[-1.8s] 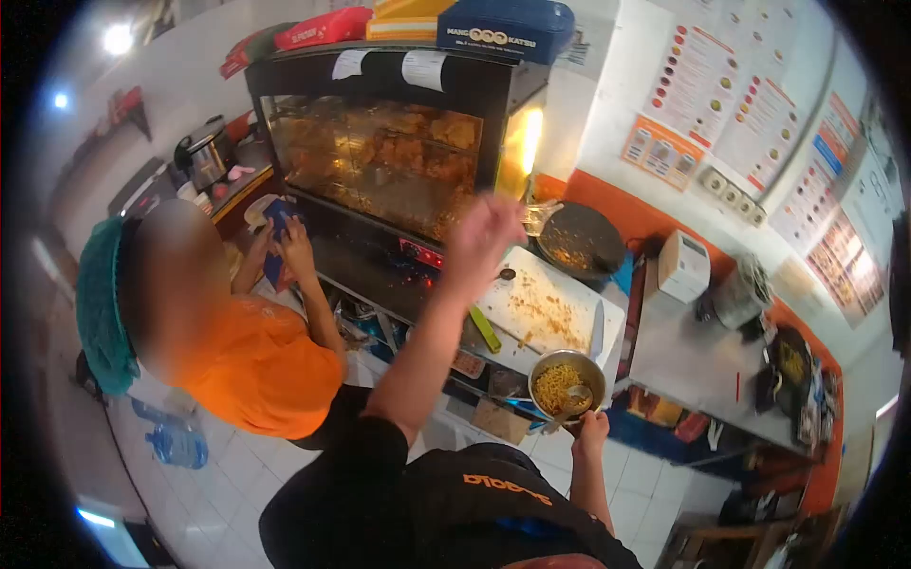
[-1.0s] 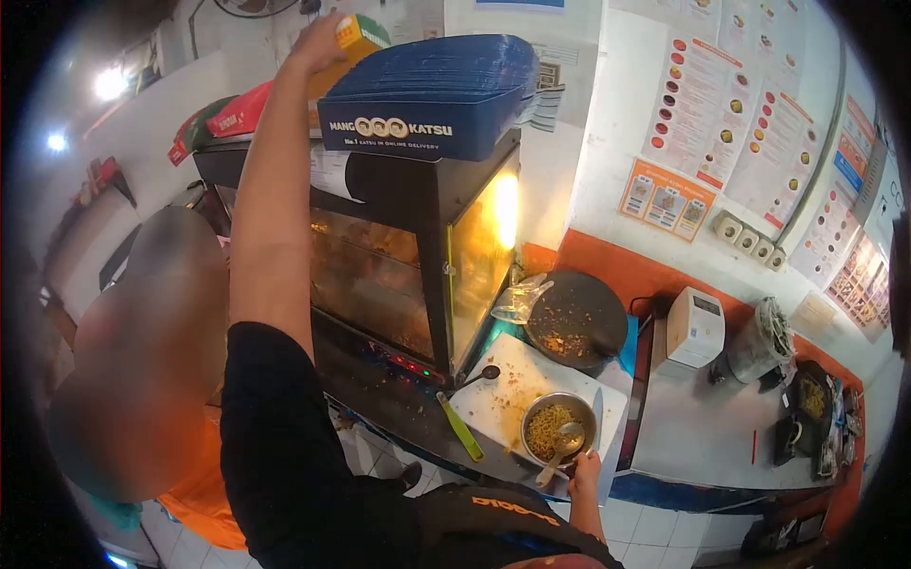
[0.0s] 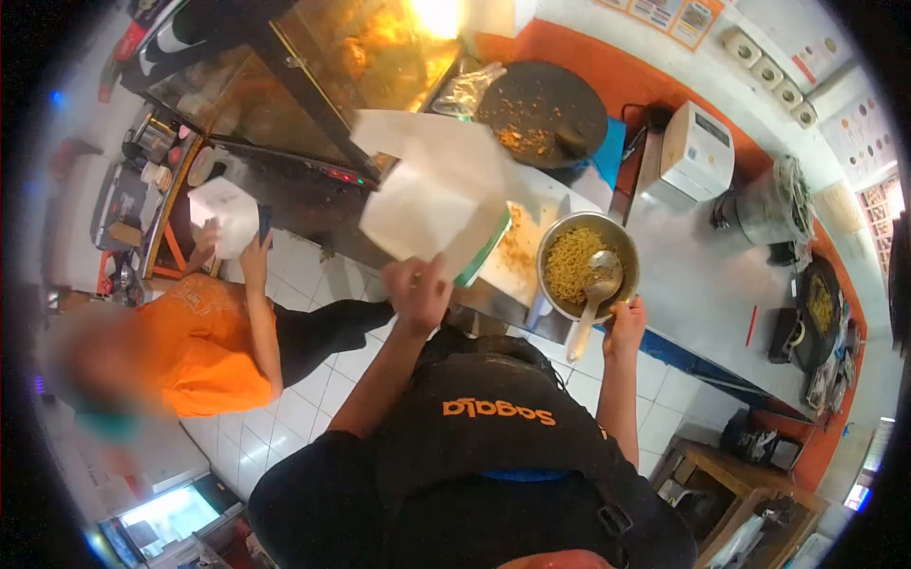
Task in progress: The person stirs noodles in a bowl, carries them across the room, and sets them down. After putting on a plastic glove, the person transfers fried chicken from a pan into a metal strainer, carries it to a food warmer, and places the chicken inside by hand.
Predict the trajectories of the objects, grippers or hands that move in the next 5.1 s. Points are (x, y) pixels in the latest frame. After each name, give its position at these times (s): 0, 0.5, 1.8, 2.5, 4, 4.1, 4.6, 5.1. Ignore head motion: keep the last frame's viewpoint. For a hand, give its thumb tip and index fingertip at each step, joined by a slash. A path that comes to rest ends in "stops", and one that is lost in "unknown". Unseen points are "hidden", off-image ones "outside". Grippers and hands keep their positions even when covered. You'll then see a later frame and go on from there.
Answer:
steel mixing bowl: (588, 266) (607, 299) (505, 278) (485, 258) (401, 222) (403, 219) (397, 208) (398, 204)
metal serving spoon: (594, 296) (594, 296) (523, 270) (538, 266) (479, 242) (486, 232) (497, 216) (489, 203)
yellow and green paper takeout box with white inside: (431, 199) (479, 189) stops
cooked yellow noodles: (572, 265) (572, 265) (494, 285) (481, 270) (436, 213) (440, 210) (445, 205) (450, 211)
left hand: (443, 275)/(438, 259) (498, 258)/(494, 223) (465, 288)/(459, 283) (446, 276)/(439, 274) (380, 243)/(372, 249) (382, 238)/(374, 244) (383, 223)/(376, 229) (385, 217)/(377, 221)
right hand: (614, 306)/(619, 299) (635, 333)/(640, 330) (546, 314)/(533, 282) (558, 311)/(543, 282) (498, 253)/(486, 244) (502, 247)/(489, 238) (506, 225)/(504, 221) (499, 226)/(500, 223)

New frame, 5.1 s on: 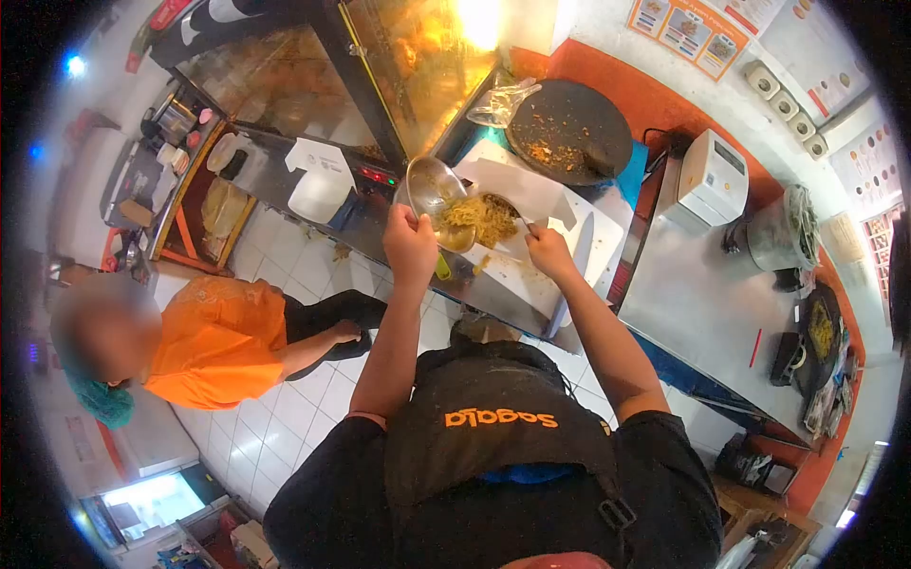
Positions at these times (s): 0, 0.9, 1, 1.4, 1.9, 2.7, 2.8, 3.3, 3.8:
steel mixing bowl: (440, 205) (458, 195) (457, 195) (445, 197) (450, 208) (438, 264) (430, 266) (402, 265) (381, 401)
metal serving spoon: (515, 215) (510, 221) (523, 225) (534, 231) (520, 224) (483, 279) stops
clear plastic glove: (501, 104) (501, 104) (501, 104) (501, 104) (501, 104) (501, 104) (502, 101) (524, 94) (532, 255)
left hand: (425, 216)/(417, 219) (437, 210)/(428, 214) (439, 211)/(428, 214) (427, 214)/(418, 219) (425, 238)/(416, 241) (408, 300)/(398, 301) (400, 303)/(391, 301) (374, 294)/(367, 297) (357, 424)/(349, 422)
right hand: (529, 236)/(529, 234) (548, 256)/(542, 231) (552, 260)/(549, 236) (551, 250)/(550, 241) (560, 246)/(545, 240) (522, 167)/(515, 168) (493, 120)/(494, 114) (528, 95)/(529, 85) (530, 330)/(521, 309)

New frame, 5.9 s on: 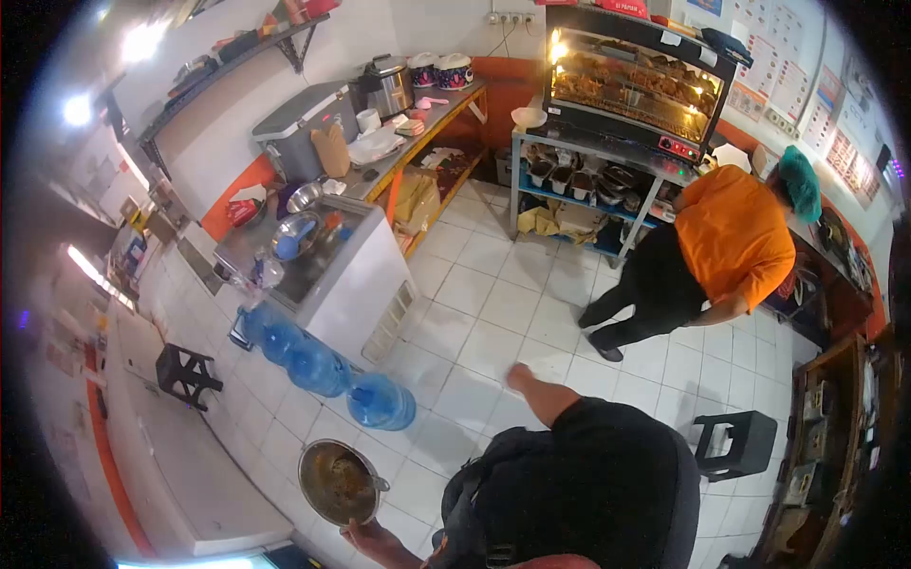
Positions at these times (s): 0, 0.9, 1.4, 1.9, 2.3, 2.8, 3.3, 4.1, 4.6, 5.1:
steel mixing bowl: (339, 484) (167, 403) (143, 365) (138, 317) (138, 288) (167, 236) (184, 202) (217, 152) (236, 141) (240, 136)
clear plastic glove: hidden (293, 388) (287, 364) (283, 346) (224, 290) (209, 296) (220, 231) (246, 172) (261, 145) (248, 139)
left hand: (352, 524)/(345, 518) (172, 432)/(173, 428) (145, 386)/(144, 388) (138, 336)/(137, 338) (137, 304)/(137, 305) (162, 246)/(162, 246) (179, 211)/(179, 212) (213, 159)/(212, 160) (232, 147)/(232, 148) (236, 141)/(237, 144)
right hand: (506, 380)/(509, 378) (280, 381)/(279, 380) (332, 461)/(336, 459) (264, 331)/(267, 332) (211, 290)/(213, 288) (199, 291)/(200, 293) (212, 220)/(213, 221) (243, 193)/(245, 197) (254, 142)/(256, 142) (240, 140)/(243, 139)

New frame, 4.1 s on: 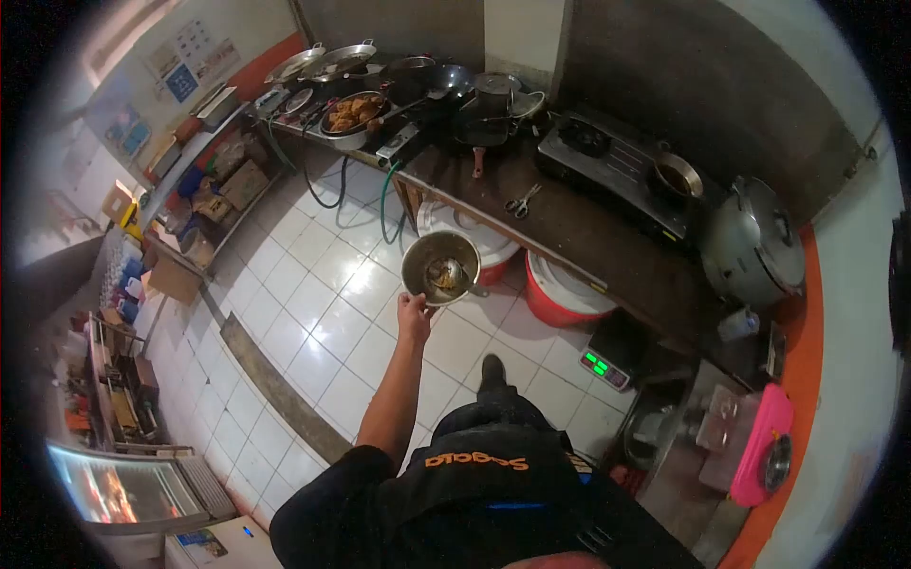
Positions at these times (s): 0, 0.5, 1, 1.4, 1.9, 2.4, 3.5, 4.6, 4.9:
steel mixing bowl: (440, 267) (431, 174) (438, 149) stops
clear plastic glove: (615, 410) (595, 271) (542, 226) (443, 125) (363, 167) (313, 122) hidden hidden hidden
handful of fried chicken pieces: hidden hidden (412, 80) (412, 80) (412, 80) (412, 80) (412, 80) (409, 75) (398, 54)
left hand: (423, 295)/(414, 297) (422, 191)/(416, 192) (422, 165)/(421, 175) (432, 137)/(431, 139) (336, 180)/(343, 173) (292, 145)/(293, 139) (238, 211)/(238, 212) (243, 189)/(246, 192) (252, 176)/(251, 184)
right hand: (606, 467)/(599, 466) (603, 282)/(601, 278) (536, 240)/(540, 236) (426, 141)/(435, 136) (367, 179)/(374, 179) (328, 115)/(335, 105) (396, 62)/(403, 61) (405, 65)/(405, 71) (396, 41)/(392, 47)

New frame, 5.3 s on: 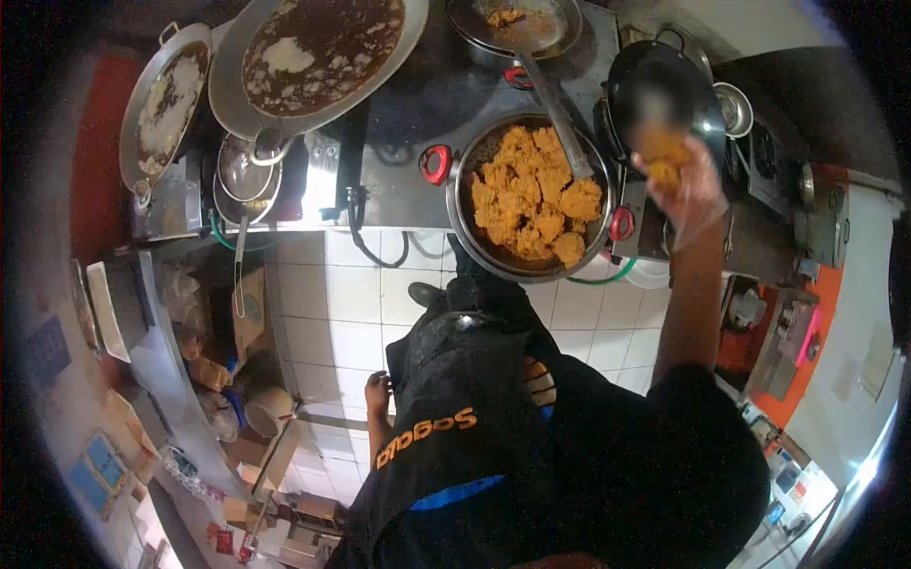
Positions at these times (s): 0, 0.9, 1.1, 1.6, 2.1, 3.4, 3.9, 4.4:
handful of fried chicken pieces: (663, 159) (562, 205) (562, 205) (562, 205) (562, 205) hidden hidden hidden
steel colander with red handles holding fried chicken: (531, 196) (531, 196) (531, 196) (541, 200) (518, 255) (681, 495) (704, 514) (726, 494)
left hand: (385, 375)/(386, 371) (358, 347)/(358, 340) (394, 288)/(393, 276) (462, 180)/(478, 179) (435, 237)/(452, 232) (702, 467)/(700, 460) (726, 486)/(723, 486) (744, 475)/(741, 473)
right hand: (681, 132)/(650, 126) (577, 225)/(604, 211) (617, 249)/(617, 247) (609, 212)/(598, 208) (603, 274)/(593, 263) (665, 516)/(668, 508) (683, 535)/(686, 529) (711, 508)/(713, 504)

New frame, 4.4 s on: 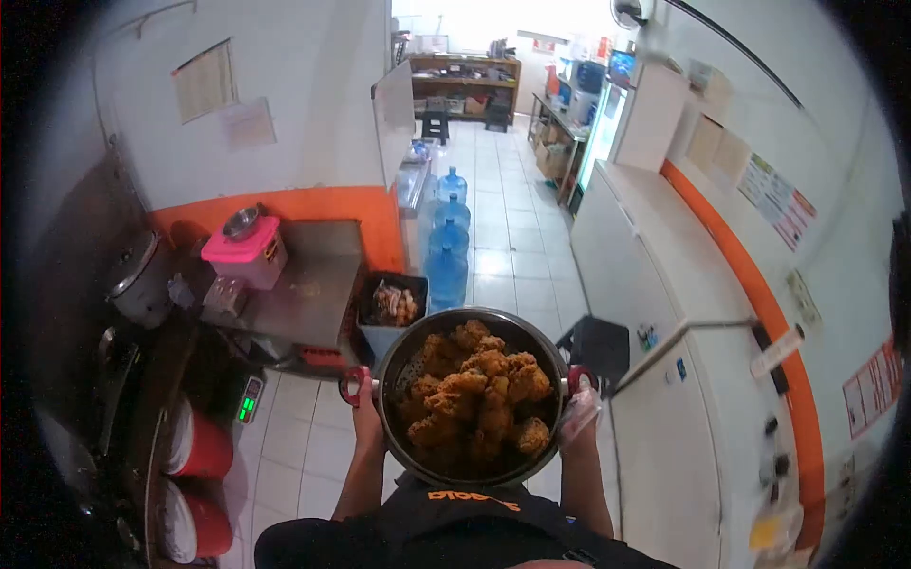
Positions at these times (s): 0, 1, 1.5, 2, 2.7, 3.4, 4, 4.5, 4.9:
steel colander with red handles holding fried chicken: (471, 400) (517, 166) (515, 153) (507, 134) (500, 117) (479, 104) (426, 93) (386, 95) (353, 103)
left hand: (364, 377)/(381, 375) (477, 177)/(468, 188) (491, 167)/(486, 175) unknown
right hand: (585, 377)/(569, 373) (545, 155)/(539, 156) (527, 133)/(523, 139) unknown

